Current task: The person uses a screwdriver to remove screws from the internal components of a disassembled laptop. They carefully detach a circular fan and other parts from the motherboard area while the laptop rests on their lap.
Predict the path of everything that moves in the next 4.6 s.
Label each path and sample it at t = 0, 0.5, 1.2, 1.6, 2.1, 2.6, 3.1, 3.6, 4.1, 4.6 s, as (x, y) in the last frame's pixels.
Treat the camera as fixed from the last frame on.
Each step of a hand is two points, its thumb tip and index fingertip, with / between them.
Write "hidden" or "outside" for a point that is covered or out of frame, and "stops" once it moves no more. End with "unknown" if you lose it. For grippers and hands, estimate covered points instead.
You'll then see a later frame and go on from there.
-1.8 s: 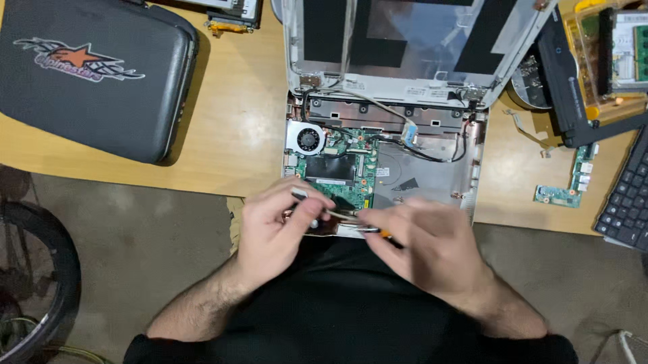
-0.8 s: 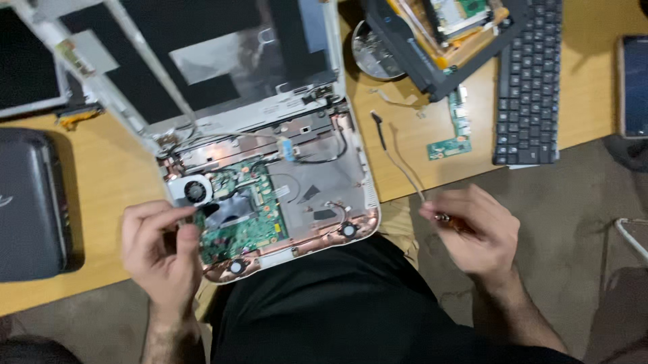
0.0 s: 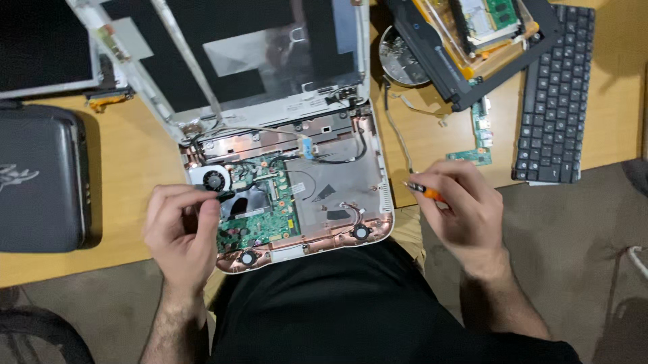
orange-handled screwdriver: (429, 192) (385, 200) (236, 154) (229, 144) (236, 144) (241, 147) (238, 156) (243, 171) (244, 175) (244, 163)
thin gray cable with connectors: (397, 131) (384, 128) stops
left hand: (214, 193)/(213, 192) (173, 196)/(178, 181) (178, 206)/(175, 191) (187, 194)/(182, 185) (217, 200)/(210, 194) (204, 198)/(195, 186) (212, 200)/(199, 187) (226, 199)/(209, 186) (230, 195)/(210, 184) (223, 196)/(209, 184)
right hand: (417, 178)/(411, 180) (384, 201)/(372, 188) (225, 171)/(209, 140) (222, 163)/(203, 126) (229, 173)/(206, 115) (225, 176)/(222, 162) (224, 182)/(219, 172) (233, 191)/(223, 179) (234, 193)/(226, 181) (235, 186)/(228, 175)

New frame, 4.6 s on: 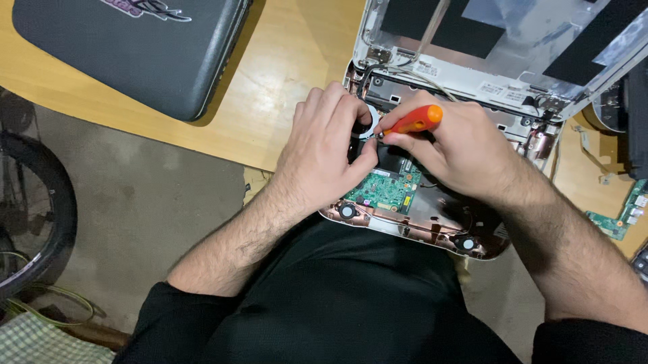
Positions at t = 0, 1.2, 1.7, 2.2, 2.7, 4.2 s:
orange-handled screwdriver: (413, 121) (402, 127) (412, 118) (425, 126) (427, 128) (430, 124)
left hand: (368, 142)/(362, 123) (368, 140)/(361, 122) (368, 139)/(362, 123) (382, 148)/(366, 117) (382, 146)/(365, 115) (369, 143)/(359, 130)
right hand: (389, 139)/(385, 124) (381, 142)/(381, 130) (387, 137)/(387, 122) (397, 145)/(399, 126) (395, 149)/(398, 132) (392, 145)/(390, 129)

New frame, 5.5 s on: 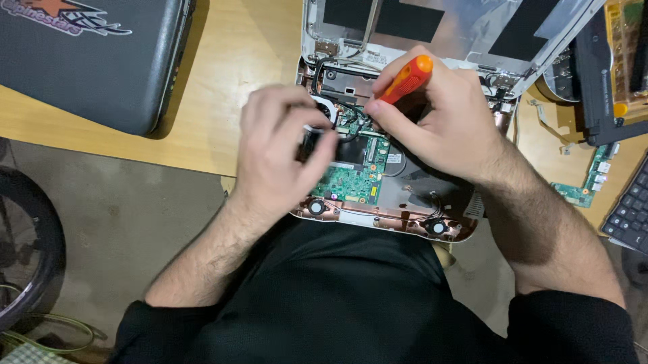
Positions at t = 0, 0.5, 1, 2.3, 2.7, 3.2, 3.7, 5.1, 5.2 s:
orange-handled screwdriver: (404, 82) (396, 96) (406, 106) (391, 118) (389, 119) (386, 122) (386, 122) (396, 112) (395, 114)
left hand: (332, 131)/(321, 121) (292, 131)/(307, 104) (330, 117)/(335, 105) (337, 113)/(336, 110) (337, 112)/(338, 109) (335, 113)/(339, 111) (338, 111)/(336, 110) (338, 106)/(337, 106) (336, 106)/(335, 104)
right hand: (367, 103)/(378, 89) (364, 112)/(364, 99) (378, 120)/(384, 115) (377, 121)/(366, 108) (373, 123)/(366, 110) (372, 123)/(369, 114) (371, 122)/(370, 113) (373, 113)/(370, 105) (374, 115)/(371, 106)

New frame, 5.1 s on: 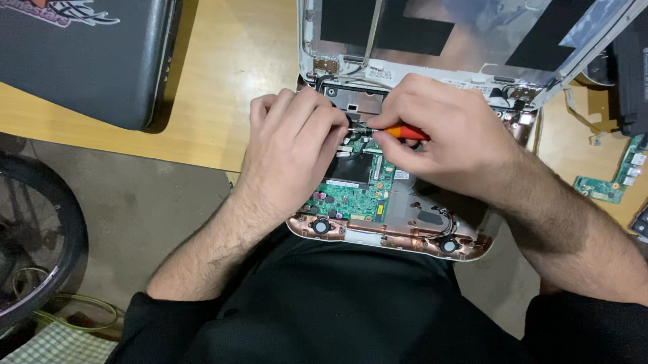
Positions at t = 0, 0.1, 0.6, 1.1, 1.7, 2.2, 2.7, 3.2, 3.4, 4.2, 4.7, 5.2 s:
orange-handled screwdriver: (401, 131) (400, 133) (386, 139) (386, 139) (401, 145) (384, 136) (385, 142) (365, 140) (364, 141) (363, 142) (375, 144) (358, 141)
left hand: (340, 123)/(339, 124) (338, 123)/(336, 123) (325, 136)/(324, 132) (337, 142)/(337, 130) (351, 137)/(346, 136) (351, 141)/(335, 128) (337, 133)/(335, 130) (336, 132)/(334, 132) (335, 132)/(333, 134) (339, 136)/(340, 133) (336, 129)/(337, 134) (337, 131)/(336, 136)
right hand: (376, 131)/(373, 123) (378, 133)/(374, 125) (370, 137)/(369, 130) (369, 138)/(368, 130) (390, 151)/(387, 140) (369, 136)/(365, 123) (375, 138)/(375, 132) (368, 138)/(377, 137) (367, 139)/(378, 140) (368, 140)/(370, 134) (366, 145)/(372, 135) (362, 140)/(373, 137)

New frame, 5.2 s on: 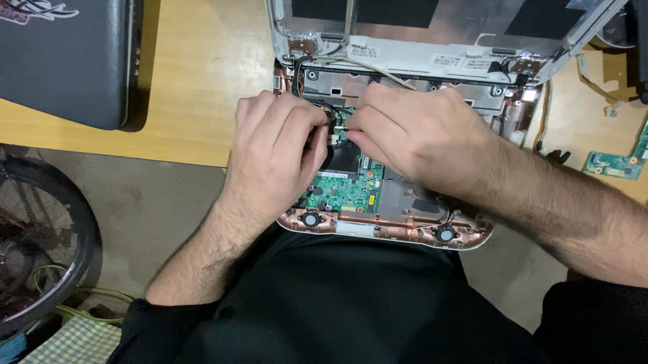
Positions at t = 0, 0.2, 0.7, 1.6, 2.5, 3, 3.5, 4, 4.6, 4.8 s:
orange-handled screwdriver: (344, 128) (359, 131) (384, 112) (382, 136) (393, 104) (396, 96) (390, 105) (391, 105) (298, 66) (278, 54)
left hand: (321, 119)/(319, 125) (315, 121)/(312, 124) (315, 122)/(326, 92) (273, 150)/(278, 132) (302, 153)/(304, 112) (299, 142)/(290, 114) (320, 155)/(300, 116) (308, 147)/(283, 93) (274, 140)/(249, 108) (270, 135)/(260, 118)
right hand: (349, 126)/(361, 123) (349, 129)/(359, 120) (361, 106)/(370, 102) (356, 137)/(349, 132) (360, 116)/(391, 70) (369, 118)/(403, 60) (367, 120)/(386, 76) (365, 135)/(396, 60) (300, 101)/(293, 18) (277, 84)/(277, 12)

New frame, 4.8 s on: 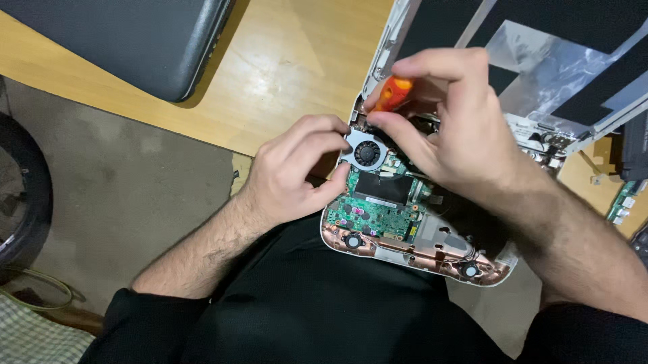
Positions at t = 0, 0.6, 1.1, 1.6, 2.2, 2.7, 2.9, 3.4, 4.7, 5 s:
orange-handled screwdriver: (390, 96) (386, 107) (376, 118) (377, 113) (382, 104) (382, 105) (372, 112) (379, 104) (381, 114) (384, 106)
right hand: (374, 118)/(408, 67) (366, 123)/(373, 116) (361, 135)/(367, 116) (364, 131)/(394, 99) (366, 117)/(394, 89) (364, 117)/(393, 88) (369, 125)/(372, 94) (379, 108)/(380, 80) (404, 115)/(387, 97) (404, 101)/(389, 79)

